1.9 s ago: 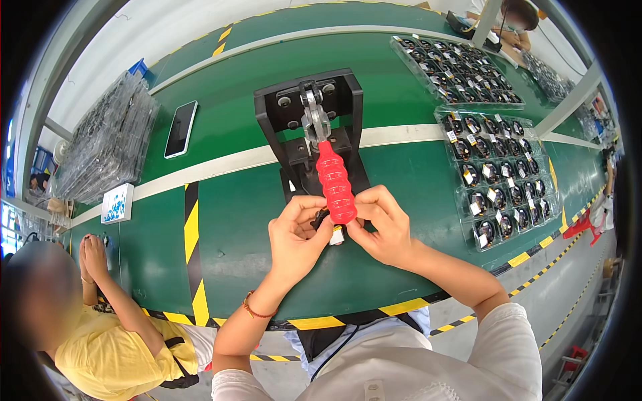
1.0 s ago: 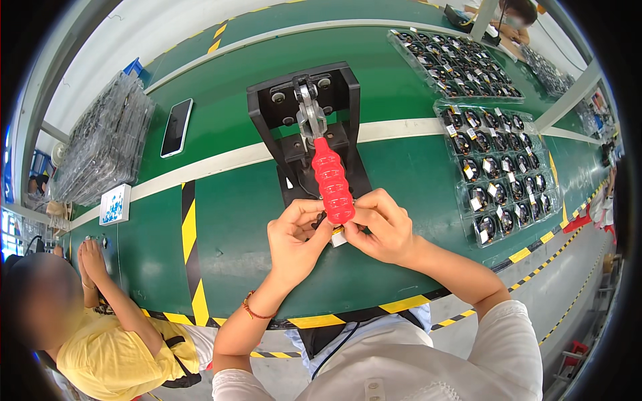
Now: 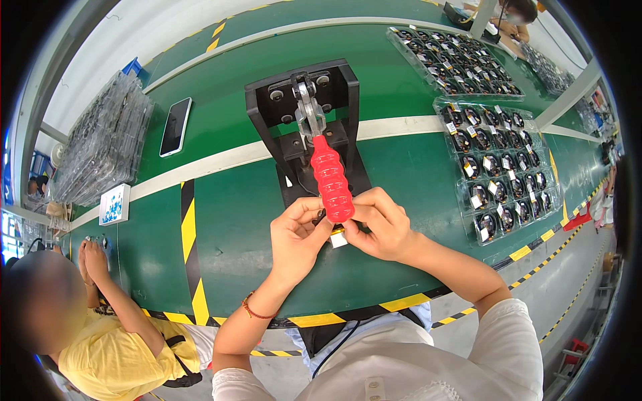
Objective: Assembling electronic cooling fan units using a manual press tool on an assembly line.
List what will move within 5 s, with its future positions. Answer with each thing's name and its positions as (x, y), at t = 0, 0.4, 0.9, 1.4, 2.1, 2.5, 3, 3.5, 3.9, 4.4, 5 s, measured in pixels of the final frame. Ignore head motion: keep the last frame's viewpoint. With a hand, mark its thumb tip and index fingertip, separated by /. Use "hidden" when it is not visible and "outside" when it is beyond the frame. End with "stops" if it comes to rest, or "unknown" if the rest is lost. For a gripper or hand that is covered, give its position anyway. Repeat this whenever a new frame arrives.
red press lever handle: (332, 180) (332, 180) (332, 180) (323, 51) (276, 39) (276, 39) (276, 39) (276, 39) (273, 23) (270, 2) (271, 2)
round black fan unit with battery: hidden hidden (343, 216) (343, 216) (340, 217) (553, 172) (556, 192) (584, 223) hidden hidden hidden
round black fan unit with battery: (326, 221) (326, 220) (317, 216) (272, 196) (248, 250) (280, 233) (317, 211) (326, 207) (337, 204) (337, 206) (336, 210)
left hand: (332, 214)/(332, 201) (327, 216)/(329, 206) (330, 220)/(313, 177) (269, 197)/(266, 170) (243, 251)/(235, 223) (287, 257)/(281, 238) (327, 223)/(325, 205) (334, 217)/(329, 205) (340, 220)/(341, 205) (343, 224)/(336, 212) (336, 229)/(337, 215)
right hand: (345, 219)/(345, 211) (342, 223)/(344, 215) (361, 204)/(363, 188) (260, 85)/(308, 91) (331, 233)/(315, 203) (542, 175)/(544, 160) (547, 194)/(549, 180) (423, 60)/(407, 34) (245, 51)/(261, 63) (250, 23)/outside (250, 20)/outside

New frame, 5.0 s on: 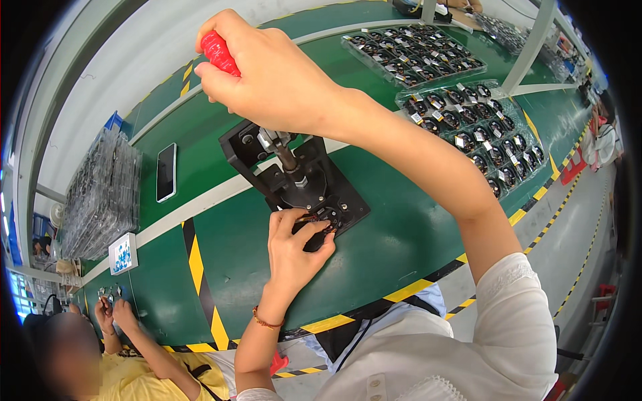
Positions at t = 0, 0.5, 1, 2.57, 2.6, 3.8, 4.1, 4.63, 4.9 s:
red press lever handle: (219, 54) (217, 54) (219, 67) (319, 196) stops
round black fan unit with battery: hidden hidden (182, 268) (314, 226) (315, 226) (319, 237) stops
left hand: (328, 238)/(324, 225) (328, 236)/(324, 222) (329, 237)/(327, 222) (328, 228)/(315, 201) (327, 229)/(314, 203) (309, 223)/(316, 214) (322, 231)/(318, 213) (322, 232)/(320, 218) (323, 232)/(322, 219)
right hand: (205, 76)/(216, 47) (206, 76)/(218, 47) (205, 87)/(215, 52) (349, 245)/(331, 249) (348, 246)/(331, 249) (336, 237)/(336, 230) (337, 233)/(337, 227) (338, 234)/(333, 229) (340, 235)/(332, 230)

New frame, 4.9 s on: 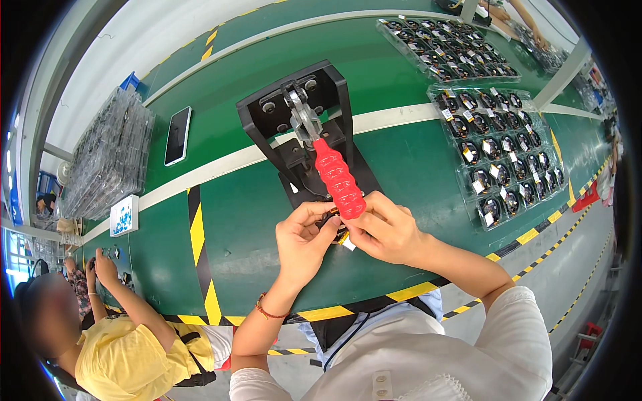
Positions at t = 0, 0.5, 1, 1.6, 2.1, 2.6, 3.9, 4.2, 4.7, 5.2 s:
red press lever handle: (339, 180) (339, 180) (339, 180) (339, 180) (339, 180) (290, 33) (298, 35) (298, 35) (279, 35) (389, 119)
round black fan unit with battery: hidden hidden hidden hidden (347, 212) (347, 212) (550, 154) hidden hidden hidden
round black fan unit with battery: (331, 222) (331, 222) (331, 221) (333, 220) (323, 218) (300, 195) (324, 213) (341, 213) (338, 210) (344, 203)
left hand: (336, 217)/(336, 204) (333, 218)/(335, 205) (330, 216)/(334, 203) (332, 215)/(334, 201) (317, 221)/(318, 194) (302, 191)/(285, 176) (339, 224)/(326, 206) (355, 221)/(343, 203) (355, 221)/(339, 204) (371, 215)/(350, 206)
right hand: (353, 223)/(347, 217) (351, 225)/(344, 219) (348, 223)/(347, 216) (348, 220)/(351, 206) (359, 204)/(368, 172) (250, 117)/(286, 86) (551, 158)/(548, 142) (556, 139)/(550, 122) (285, 17)/(292, 15) (384, 102)/(370, 101)

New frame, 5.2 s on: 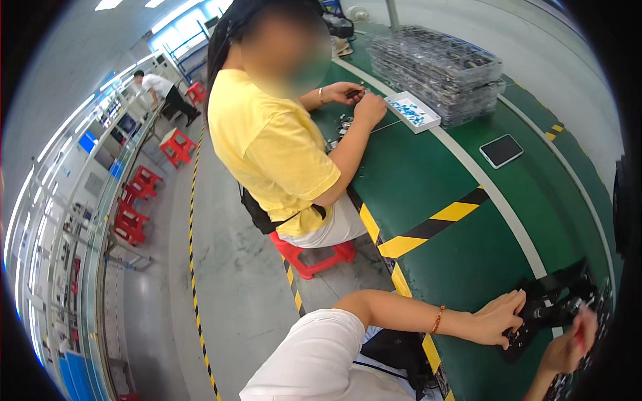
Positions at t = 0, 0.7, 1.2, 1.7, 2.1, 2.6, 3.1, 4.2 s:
red press lever handle: (580, 336) hidden hidden hidden hidden (557, 315) stops
round black fan unit with battery: hidden hidden hidden hidden (431, 215) (431, 215) (454, 254) (517, 335)
left hand: (502, 349)/(508, 332) (531, 299)/(526, 290) (535, 285)/(535, 272) (534, 285)/(535, 272) (525, 295)/(532, 285) (479, 236)/(487, 223) (440, 248)/(455, 244) (509, 329)/(506, 330)
right hand: (579, 326)/(579, 318) (537, 335)/(573, 332) (505, 355)/(566, 321) (502, 371)/(564, 330) (507, 343)/(558, 318) (541, 351)/(561, 339) (521, 355)/(532, 345) (494, 348)/(504, 345)

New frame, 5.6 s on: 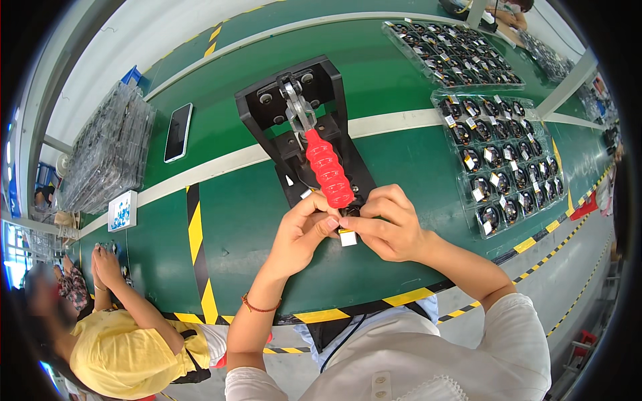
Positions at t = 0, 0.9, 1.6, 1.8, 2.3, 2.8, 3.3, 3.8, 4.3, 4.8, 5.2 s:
round black fan unit with battery: (346, 214) (343, 217) (401, 194) (380, 203) (378, 220) (377, 224) (376, 228) (371, 226) (369, 223) (369, 224) (366, 228)
left hand: (335, 218)/(338, 213) (336, 208)/(344, 201) (346, 243)/(350, 237) (344, 242)/(348, 235) (331, 217)/(320, 205) (334, 222)/(324, 209) (337, 226)/(326, 219) (337, 228)/(337, 222) (337, 224)/(325, 206) (333, 219)/(313, 195) (335, 227)/(319, 223)
right hand: (362, 225)/(342, 220) (353, 227)/(356, 219) (394, 190)/(396, 176) (374, 203)/(374, 192) (363, 222)/(359, 210) (359, 227)/(357, 215) (357, 232)/(354, 221) (357, 229)/(354, 219) (358, 226)/(356, 217) (356, 227)/(355, 219) (353, 231)/(351, 223)

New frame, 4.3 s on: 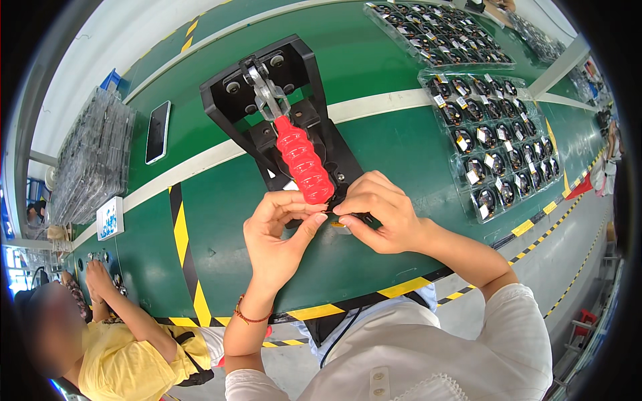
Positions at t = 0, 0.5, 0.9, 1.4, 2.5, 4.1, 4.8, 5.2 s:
round black fan unit with battery: (356, 217) (356, 217) (354, 221) (353, 217) (322, 209) stops
left hand: (323, 217)/(309, 199) (318, 212)/(294, 188) (321, 220)/(303, 217) (326, 220)/(304, 197) (306, 199)/(311, 187) (316, 202)/(324, 201) (324, 207)/(320, 185) (321, 207)/(320, 189)
right hand: (346, 217)/(343, 209) (344, 219)/(341, 211) (341, 223)/(338, 215) (341, 220)/(339, 210) (343, 219)/(343, 214) (346, 214)/(333, 209) (342, 209)/(335, 196) (342, 214)/(334, 205)

